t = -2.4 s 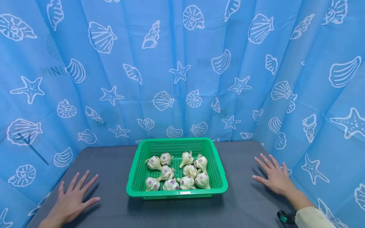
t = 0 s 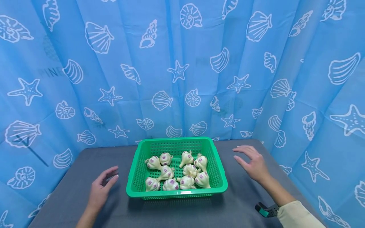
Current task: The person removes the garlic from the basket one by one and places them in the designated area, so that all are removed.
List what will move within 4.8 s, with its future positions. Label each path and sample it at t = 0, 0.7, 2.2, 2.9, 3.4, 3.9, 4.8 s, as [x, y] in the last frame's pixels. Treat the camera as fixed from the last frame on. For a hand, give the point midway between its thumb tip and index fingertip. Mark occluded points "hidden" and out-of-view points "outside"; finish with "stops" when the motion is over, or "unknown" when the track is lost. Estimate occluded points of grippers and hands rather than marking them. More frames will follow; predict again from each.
left hand: [121, 170] [129, 170] [136, 172] stops
right hand: [238, 154] [228, 144] [200, 138] [192, 143] [188, 145] [186, 151] [183, 157]

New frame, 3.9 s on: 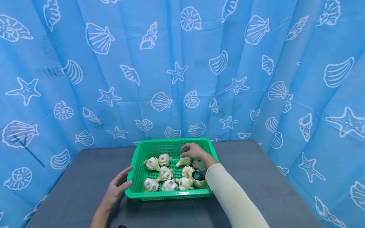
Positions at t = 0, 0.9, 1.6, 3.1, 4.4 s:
white garlic bulb with purple marks: [185, 160] [181, 161] [178, 158] [191, 144] [214, 133]
right hand: [185, 152] [182, 158] [178, 155] [193, 142] [217, 131]

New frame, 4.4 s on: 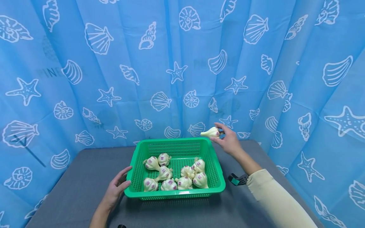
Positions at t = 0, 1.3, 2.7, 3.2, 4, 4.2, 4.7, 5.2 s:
white garlic bulb with purple marks: [213, 132] [228, 148] [225, 150] [224, 149] [224, 147] stops
right hand: [216, 131] [232, 146] [232, 150] [231, 150] [231, 148] [229, 146] [225, 146] [225, 145]

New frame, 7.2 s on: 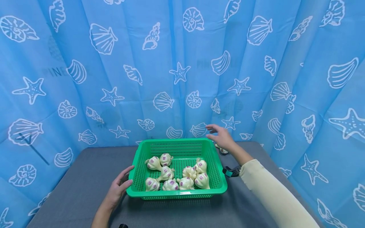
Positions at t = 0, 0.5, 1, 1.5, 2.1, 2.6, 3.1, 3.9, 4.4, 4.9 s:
white garlic bulb with purple marks: [189, 173] [189, 173] [189, 173] [189, 173] [189, 173] [188, 177] [187, 180] [186, 177] [187, 166] [191, 153]
right hand: [209, 131] [202, 136] [192, 144] [186, 154] [186, 165] [185, 171] [183, 178] [185, 175] [188, 163] [193, 152]

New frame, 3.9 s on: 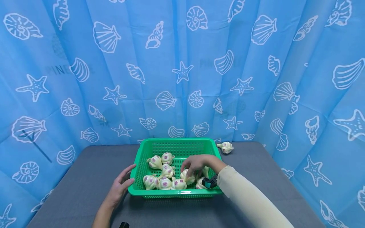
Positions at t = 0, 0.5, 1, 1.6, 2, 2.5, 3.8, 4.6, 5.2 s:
white garlic bulb with purple marks: [188, 176] [188, 165] [193, 152] [203, 135] [210, 134] [221, 137] [239, 150] stops
right hand: [187, 175] [189, 163] [195, 151] [206, 135] [213, 133] [224, 135] [245, 150] stops

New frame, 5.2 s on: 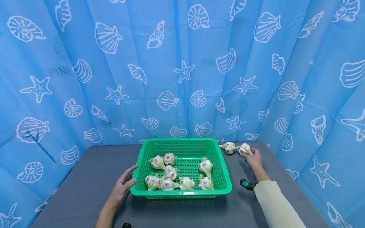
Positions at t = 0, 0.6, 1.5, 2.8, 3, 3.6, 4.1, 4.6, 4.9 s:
right hand: [251, 152] [251, 151] [253, 151] [235, 134] [232, 134] [225, 130] [216, 128] [200, 136] [193, 145]

